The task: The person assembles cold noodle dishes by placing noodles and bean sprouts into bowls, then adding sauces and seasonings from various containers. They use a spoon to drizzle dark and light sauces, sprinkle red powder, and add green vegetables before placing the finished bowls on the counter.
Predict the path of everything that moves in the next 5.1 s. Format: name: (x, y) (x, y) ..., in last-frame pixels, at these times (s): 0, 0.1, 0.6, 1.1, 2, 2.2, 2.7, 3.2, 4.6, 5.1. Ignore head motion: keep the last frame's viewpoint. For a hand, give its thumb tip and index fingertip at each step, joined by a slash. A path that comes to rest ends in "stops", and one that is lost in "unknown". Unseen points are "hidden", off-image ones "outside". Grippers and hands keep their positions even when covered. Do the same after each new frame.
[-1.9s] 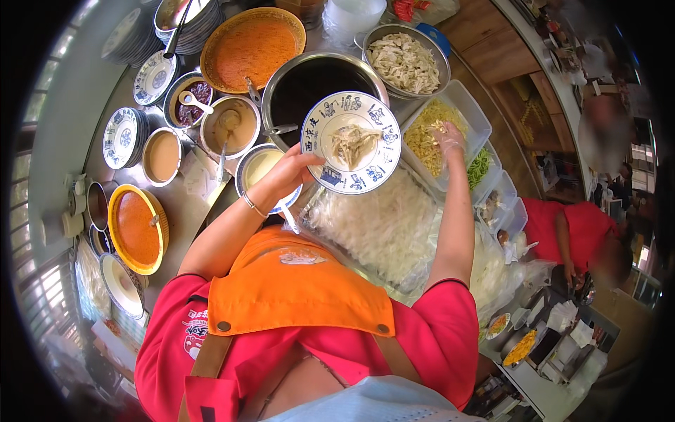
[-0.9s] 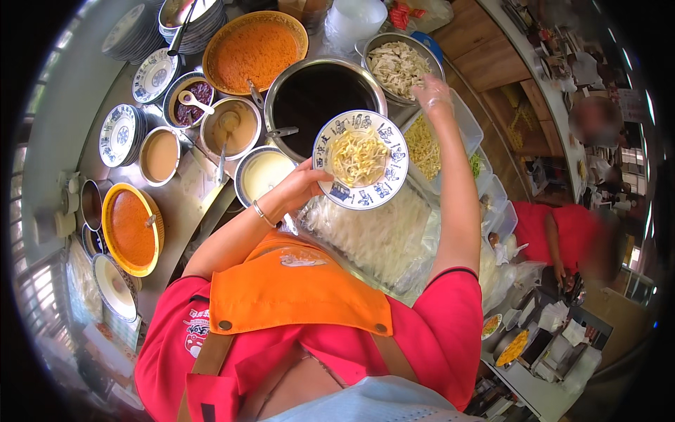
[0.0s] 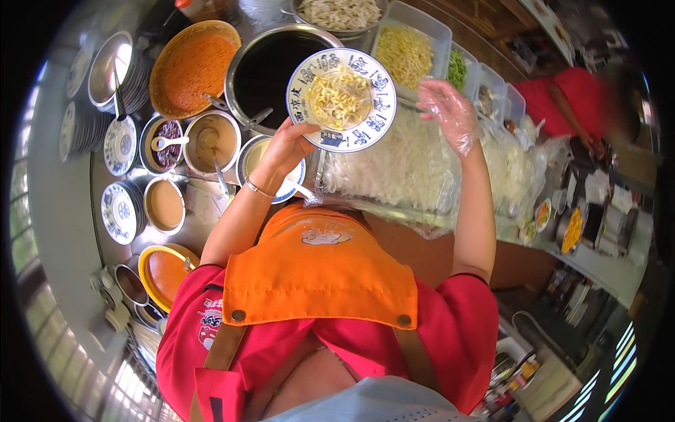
blue and white patterned bowl: (341, 100) (343, 109) (344, 163) (382, 215) (396, 142) (408, 155) (409, 144) (397, 179) (390, 190) (424, 191)
handful of bean sprouts: (340, 98) (341, 107) (343, 160) (381, 213) (395, 140) (407, 154) (407, 143) (395, 178) (388, 190) (417, 190)
clear plastic cover sheet: (388, 164) (388, 164) (388, 164) (431, 185) (472, 194) (480, 194) (438, 178) stops
handful of white noodles: hidden hidden hidden hidden hidden hidden hidden hidden (471, 190) (443, 186)
left hand: (314, 124)/(319, 109) (313, 133)/(321, 116) (321, 196)/(321, 165) (361, 245)/(362, 216) (371, 160)/(374, 140) (382, 172)/(388, 151) (386, 160)/(390, 138) (371, 202)/(376, 178) (368, 209)/(372, 190) (402, 210)/(408, 188)
right hand: (425, 94)/(422, 86) (454, 147)/(449, 151) (424, 215)/(417, 214) (416, 213)/(413, 214) (467, 215)/(471, 206) (443, 207)/(455, 185) (429, 244)/(428, 229) (413, 171)/(425, 169) (478, 194)/(486, 180) (442, 193)/(453, 172)

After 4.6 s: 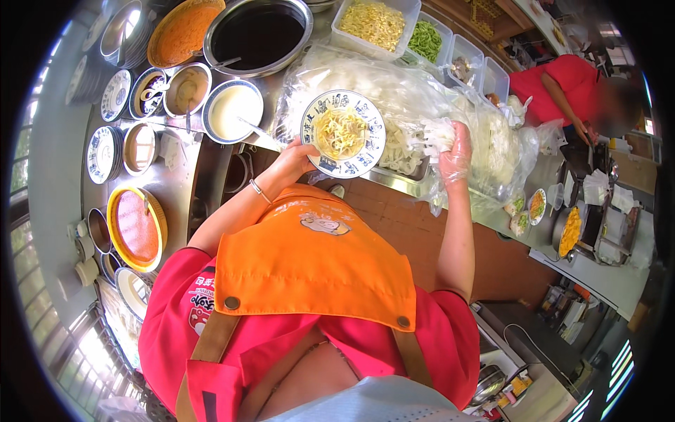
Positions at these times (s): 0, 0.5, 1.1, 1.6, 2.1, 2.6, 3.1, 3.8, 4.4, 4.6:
blue and white patterned bowl: (343, 134) (378, 132) (377, 140) (358, 136) (342, 136) (351, 132) (362, 134) (367, 142) (354, 132) (343, 131)
handful of bean sprouts: (341, 134) (370, 130) (359, 131) hidden hidden hidden hidden hidden hidden hidden
handful of white noodles: (435, 136) (399, 125) (377, 141) (358, 136) (342, 137) (351, 132) (359, 135) (360, 147) (353, 132) (341, 131)
small handful of white noodles: hidden hidden hidden hidden hidden (419, 143) (401, 130) (370, 127) hidden hidden
left hand: (317, 151)/(325, 136) (351, 148)/(363, 133) (352, 157)/(364, 136) (327, 156)/(337, 137) (312, 157)/(322, 140) (321, 152)/(330, 132) (334, 152)/(344, 135) (338, 156)/(351, 138) (322, 152)/(334, 132) (312, 152)/(323, 133)
right hand: (444, 142)/(450, 122) (398, 134)/(407, 108) (389, 145)/(390, 121) (422, 136)/(422, 134) (404, 144)/(411, 141) (421, 146)/(423, 137) (410, 135)/(409, 125) (376, 127)/(374, 117) (399, 161)/(403, 155) (396, 151)/(398, 150)

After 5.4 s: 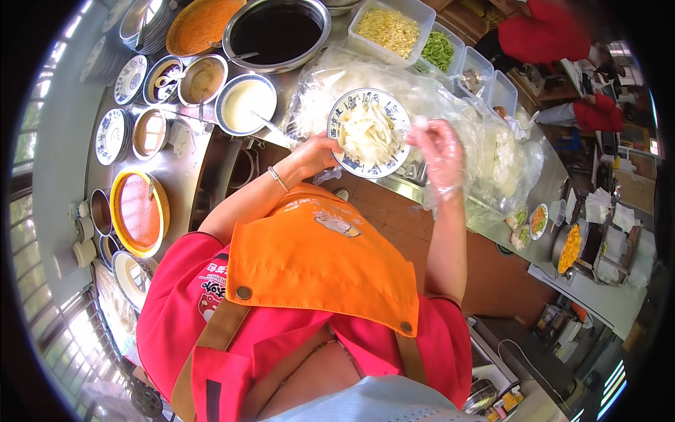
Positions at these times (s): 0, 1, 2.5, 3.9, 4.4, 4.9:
blue and white patterned bowl: (369, 133) (281, 119) (208, 154) (197, 137) (204, 129) (232, 105)
clear plastic cover sheet: (380, 82) (380, 129) (264, 103) stops
handful of white noodles: (368, 133) (280, 119) (208, 156) (197, 137) (204, 129) (231, 106)
small metal ladle: (270, 126) hidden (257, 101) (267, 129) stops
long metal ladle: (244, 56) (244, 56) (244, 56) (244, 56) (273, 35) (299, 27)
left hand: (340, 149)/(352, 134) (257, 153)/(265, 128) (198, 187)/(203, 167) (184, 171)/(190, 151) (192, 164)/(197, 144) (214, 137)/(222, 117)
right hand: (414, 135)/(417, 128) (390, 213)/(388, 208) (284, 98)/(281, 99) (276, 68)/(268, 61) (285, 31)/(291, 36) (342, 15)/(339, 21)

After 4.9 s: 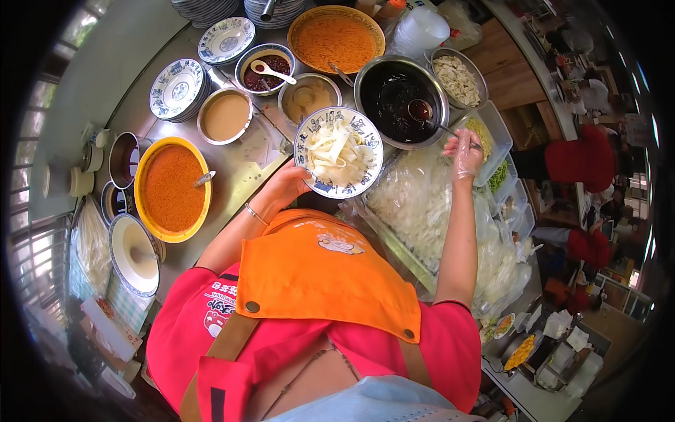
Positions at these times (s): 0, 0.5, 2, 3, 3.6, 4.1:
blue and white patterned bowl: (339, 152) (357, 133) (355, 131) (239, 162) (237, 158) (252, 142)
handful of white noodles: (337, 152) (356, 133) (350, 133) (238, 163) (237, 158) (251, 142)
long metal ladle: (432, 121) (409, 126) (389, 121) (395, 138) stops
left hand: (309, 173)/(320, 154) (330, 151)/(340, 135) (328, 151)/(337, 137) (223, 201)/(226, 174) (223, 194)/(226, 170) (238, 173)/(245, 152)
right hand: (464, 129)/(458, 131) (452, 148)/(444, 148) (416, 170)/(414, 154) (301, 142)/(297, 128) (329, 131)/(325, 123) (341, 129)/(333, 120)

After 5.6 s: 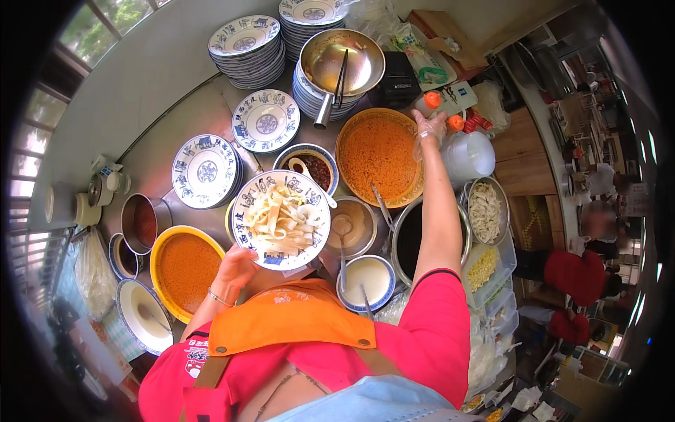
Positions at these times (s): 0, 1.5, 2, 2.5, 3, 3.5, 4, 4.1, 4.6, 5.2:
blue and white patterned bowl: (281, 219) (329, 193) (353, 173) (322, 194) (338, 210) (385, 279) (394, 305) (392, 311) (420, 320) (433, 353)
handful of white noodles: (280, 219) (326, 193) (351, 173) (321, 194) (338, 209) (383, 278) (394, 305) (391, 311) (419, 320) (425, 356)
squeeze bottle with orange cap: (426, 107) (441, 166) (453, 121) (427, 102) (431, 109) stops
handful of green cucumber shreds: hidden hidden hidden hidden hidden hidden hidden hidden (508, 281) (444, 362)
left hand: (254, 255)/(262, 228) (299, 216)/(309, 196) (315, 201)/(328, 179) (284, 224)/(299, 199) (295, 234)/(315, 210) (345, 292)/(364, 272) (368, 334)/(377, 306) (366, 340)/(375, 312) (393, 344)/(402, 321) (408, 363)/(421, 349)
right hand: (414, 111)/(442, 110) (417, 165)/(401, 142) (449, 111)/(473, 102) (418, 93)/(437, 93) (435, 162)/(444, 156) (488, 304)/(490, 303) (492, 259)/(498, 257) (489, 254)/(493, 250) (506, 281)/(510, 273) (453, 368)/(457, 357)

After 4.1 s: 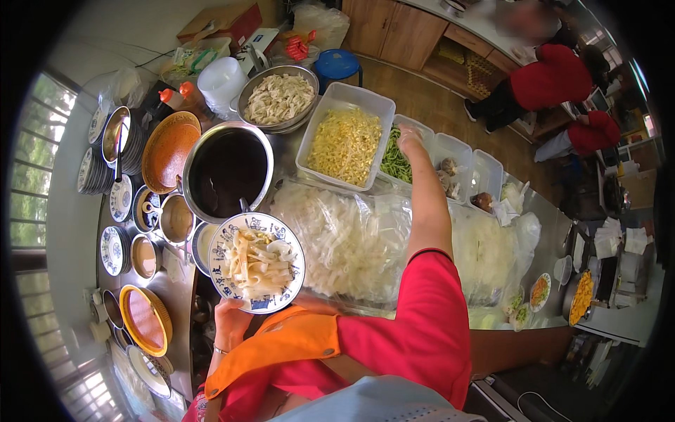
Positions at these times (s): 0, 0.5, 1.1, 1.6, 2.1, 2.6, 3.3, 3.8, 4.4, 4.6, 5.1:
blue and white patterned bowl: (257, 263) (294, 255) (335, 284) (338, 284) (333, 281) (341, 282) (423, 334) (507, 307) (543, 242) (538, 240) (537, 242)
handful of white noodles: (256, 264) (293, 255) (330, 293) (338, 297) (335, 293) (343, 297) (413, 343) (501, 316) (538, 243) (533, 241) (532, 242)
handful of green cucumber shreds: hidden (425, 139) (332, 288) (339, 276) (328, 273) (339, 275) (429, 326) (513, 301) (547, 242) (541, 241) (540, 244)
left hand: (238, 304)/(243, 274) (273, 296)/(275, 267) (312, 311)/(323, 287) (313, 319)/(319, 293) (315, 322)/(315, 294) (325, 324)/(324, 294) (397, 362)/(406, 334) (490, 323)/(493, 304) (467, 328)/(464, 309) (450, 338)/(444, 319) (467, 327)/(462, 308)
right hand: (396, 135)/(401, 129) (418, 140)/(422, 130) (353, 289)/(344, 272) (406, 169)/(408, 167) (402, 148)/(402, 145) (401, 144)/(402, 141) (470, 327)/(480, 315) (529, 305)/(515, 297) (550, 257)/(544, 246) (543, 254)/(538, 242) (541, 256)/(533, 250)

